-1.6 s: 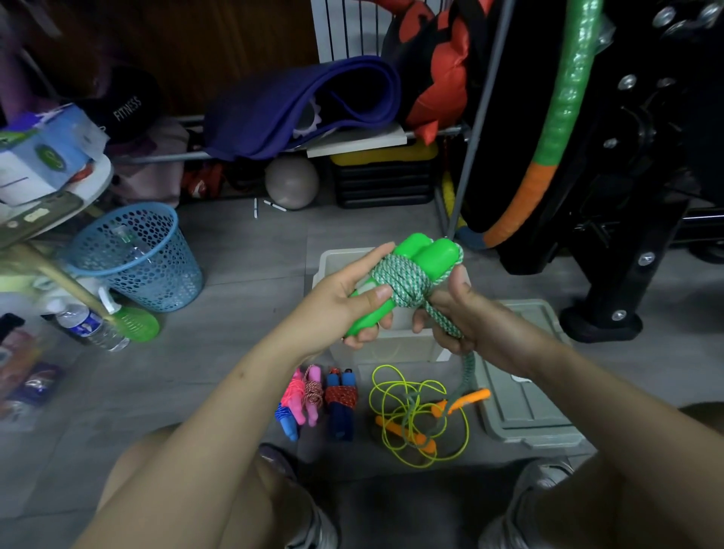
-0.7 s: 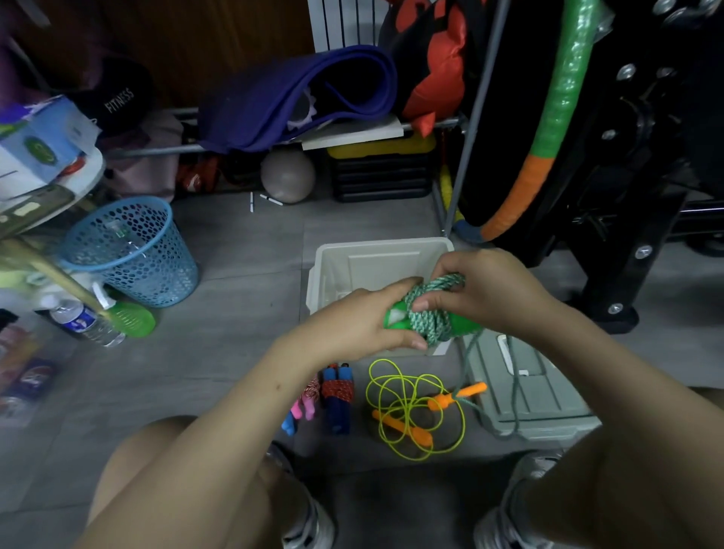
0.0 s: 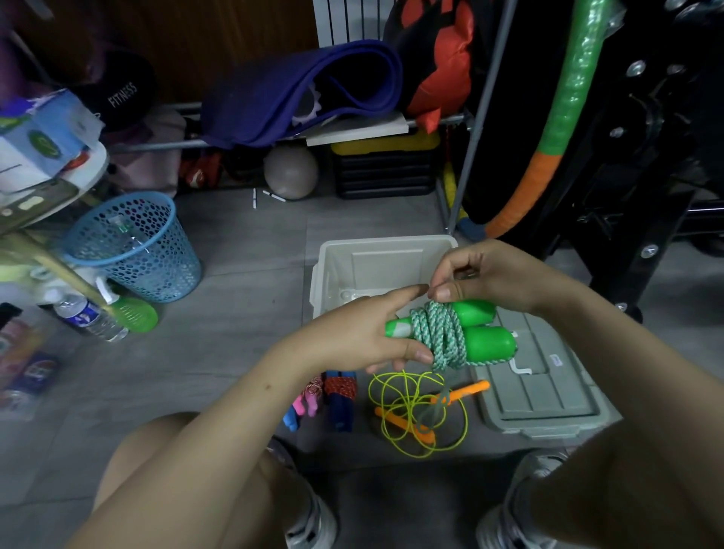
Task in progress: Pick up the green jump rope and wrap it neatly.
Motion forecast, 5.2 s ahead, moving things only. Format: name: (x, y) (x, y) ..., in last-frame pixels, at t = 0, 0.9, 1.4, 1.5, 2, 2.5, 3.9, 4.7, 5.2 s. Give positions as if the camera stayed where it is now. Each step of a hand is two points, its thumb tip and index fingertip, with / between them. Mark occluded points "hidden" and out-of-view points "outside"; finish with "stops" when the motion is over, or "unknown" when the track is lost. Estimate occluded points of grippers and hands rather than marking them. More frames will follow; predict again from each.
green jump rope: (443, 334) (435, 295) (419, 276) (419, 276) (422, 262) (408, 261) (437, 295) (420, 264) (397, 253)
left hand: (436, 355)/(441, 282) (420, 310)/(434, 259) (412, 280)/(417, 245) (413, 278)/(415, 244) (410, 259)/(413, 245) (399, 261)/(388, 243) (431, 304)/(428, 260) (408, 258)/(398, 255) (384, 241)/(375, 251)
right hand: (430, 297)/(426, 294) (497, 243)/(416, 279) (429, 272)/(430, 306) (430, 269)/(417, 308) (423, 276)/(439, 311) (412, 317)/(445, 328) (496, 216)/(415, 268) (411, 294)/(423, 310) (416, 299)/(419, 298)

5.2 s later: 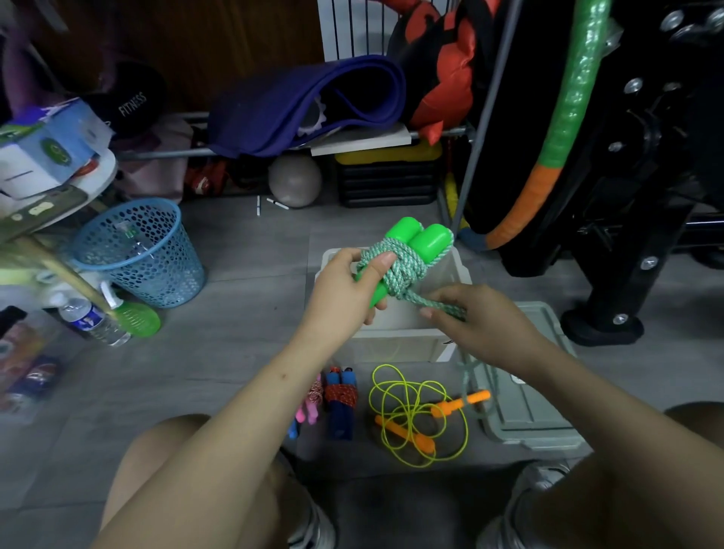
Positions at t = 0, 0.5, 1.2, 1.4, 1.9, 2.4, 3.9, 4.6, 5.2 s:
green jump rope: (399, 263) (438, 326) (439, 315) (425, 298) (415, 289) (409, 282) (424, 269) (421, 298) (425, 301)
left hand: (387, 250)/(378, 260) (451, 344)/(421, 308) (429, 326)/(420, 285) (417, 305)/(411, 246) (407, 285)/(406, 251) (409, 285)/(403, 246) (419, 276)/(415, 259) (409, 294)/(397, 283) (411, 265)/(410, 268)
right hand: (418, 307)/(421, 307) (440, 325)/(444, 319) (456, 263)/(429, 290) (475, 228)/(413, 275) (414, 275)/(396, 272) (420, 272)/(442, 312) (432, 257)/(421, 236) (416, 272)/(405, 267) (416, 261)/(407, 272)

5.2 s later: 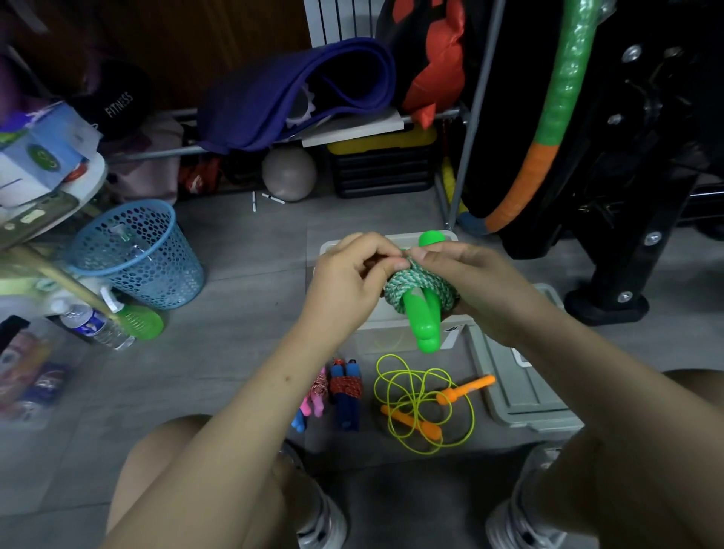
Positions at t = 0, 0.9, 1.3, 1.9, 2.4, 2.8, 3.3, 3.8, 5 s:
green jump rope: (420, 290) (424, 274) (424, 267) (426, 262) (417, 277) (418, 299) (370, 331) (368, 375) (327, 377)
left hand: (404, 254)/(403, 257) (400, 262)/(401, 268) (404, 263)/(416, 265) (401, 265)/(400, 271) (397, 270)/(397, 276) (395, 292)/(400, 296) (366, 316)/(364, 316) (364, 369)/(366, 369) (322, 382)/(313, 376)
right hand: (409, 250)/(400, 261) (418, 255)/(414, 258) (422, 247)/(417, 247) (421, 244)/(416, 245) (410, 261)/(406, 233) (418, 281)/(434, 244) (383, 323)/(386, 302) (379, 378)/(382, 372) (332, 379)/(337, 373)

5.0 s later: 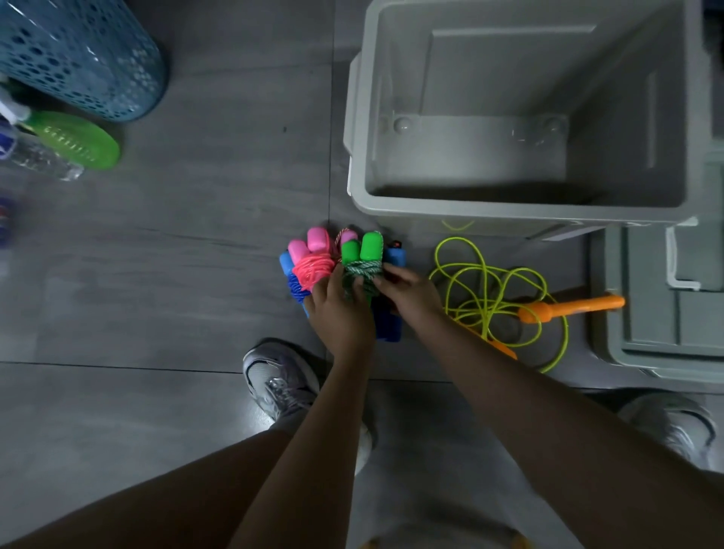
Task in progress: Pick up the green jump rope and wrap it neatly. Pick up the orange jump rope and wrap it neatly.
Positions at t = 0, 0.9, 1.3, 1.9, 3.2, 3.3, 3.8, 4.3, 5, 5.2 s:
orange-handled jump rope with yellow cord: (498, 306) (498, 306) (492, 314) (537, 306) outside hidden outside outside outside outside
left hand: (356, 280)/(341, 266) (469, 338)/(459, 318) (474, 319)/(454, 306) (538, 299)/(529, 279) unknown
right hand: (372, 277)/(378, 264) (501, 351)/(502, 332) (540, 311)/(555, 298) (579, 292)/(572, 273) unknown

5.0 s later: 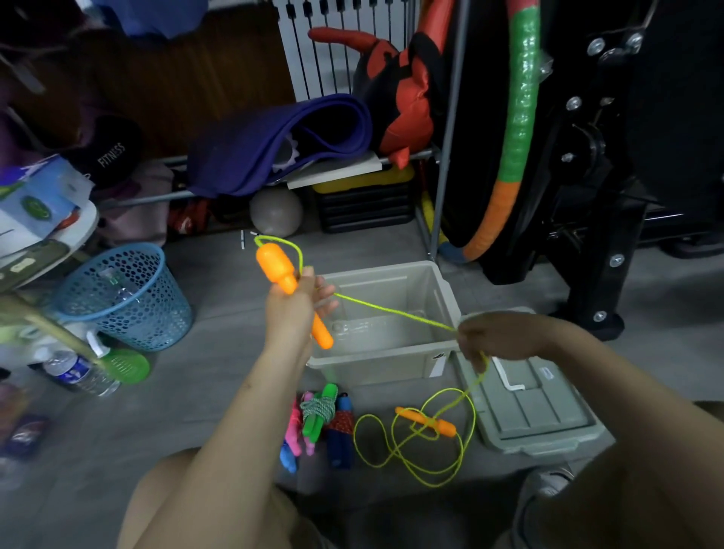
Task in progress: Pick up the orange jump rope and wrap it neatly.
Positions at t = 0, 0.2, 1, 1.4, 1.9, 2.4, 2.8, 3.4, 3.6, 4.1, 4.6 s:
orange-handled jump rope with yellow cord: (368, 345) (390, 334) (351, 316) (412, 332) (388, 330) (359, 325) (410, 340) (350, 317) (349, 320) (414, 327) (393, 324)
left hand: (310, 269)/(316, 275) (384, 296)/(394, 289) (339, 270)/(351, 280) (429, 314)/(423, 322) (381, 280)/(388, 294) (361, 295)/(360, 291) (433, 341)/(419, 341) (348, 273)/(351, 282) (350, 287)/(350, 300) (433, 328)/(438, 327) (414, 313)/(423, 327)
right hand: (460, 342)/(471, 362) (430, 303)/(434, 326) (452, 308)/(460, 329) (436, 263)/(431, 267) (408, 315)/(403, 314) (441, 316)/(445, 330) (423, 289)/(415, 302) (428, 380)/(439, 400) (449, 320)/(448, 335) (463, 253)/(450, 260) (457, 267)/(448, 277)

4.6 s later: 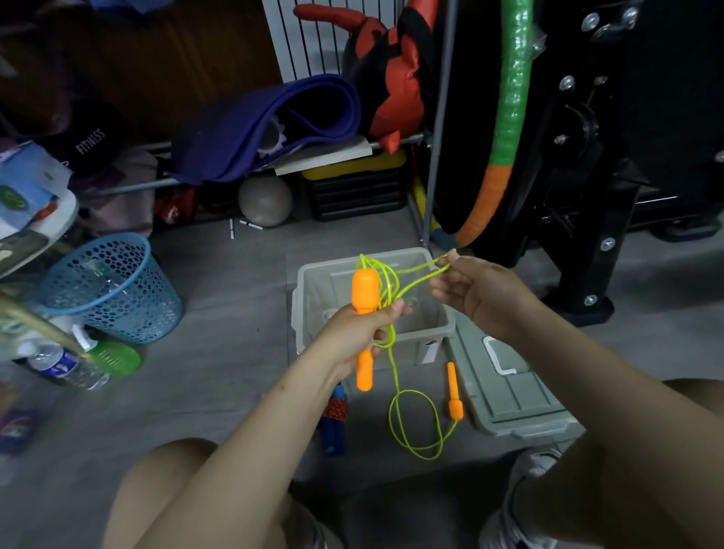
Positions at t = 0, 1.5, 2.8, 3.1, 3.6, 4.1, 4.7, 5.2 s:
orange-handled jump rope with yellow cord: (382, 311) (371, 310) (406, 320) (384, 302) (321, 280) (408, 313) (357, 296) (328, 296)
left hand: (404, 299)/(413, 313) (379, 271)/(398, 283) (434, 319)/(434, 317) (390, 282)/(402, 277) (315, 253)/(320, 243) (435, 339)/(430, 321) (359, 254)/(365, 265) (336, 255)/(341, 269)
right hand: (447, 252)/(438, 263) (412, 319)/(396, 343) (446, 261)/(435, 260) (446, 250)/(434, 245) (410, 330)/(427, 371) (417, 269)/(415, 288) (389, 346)/(385, 349) (404, 377)/(386, 341)

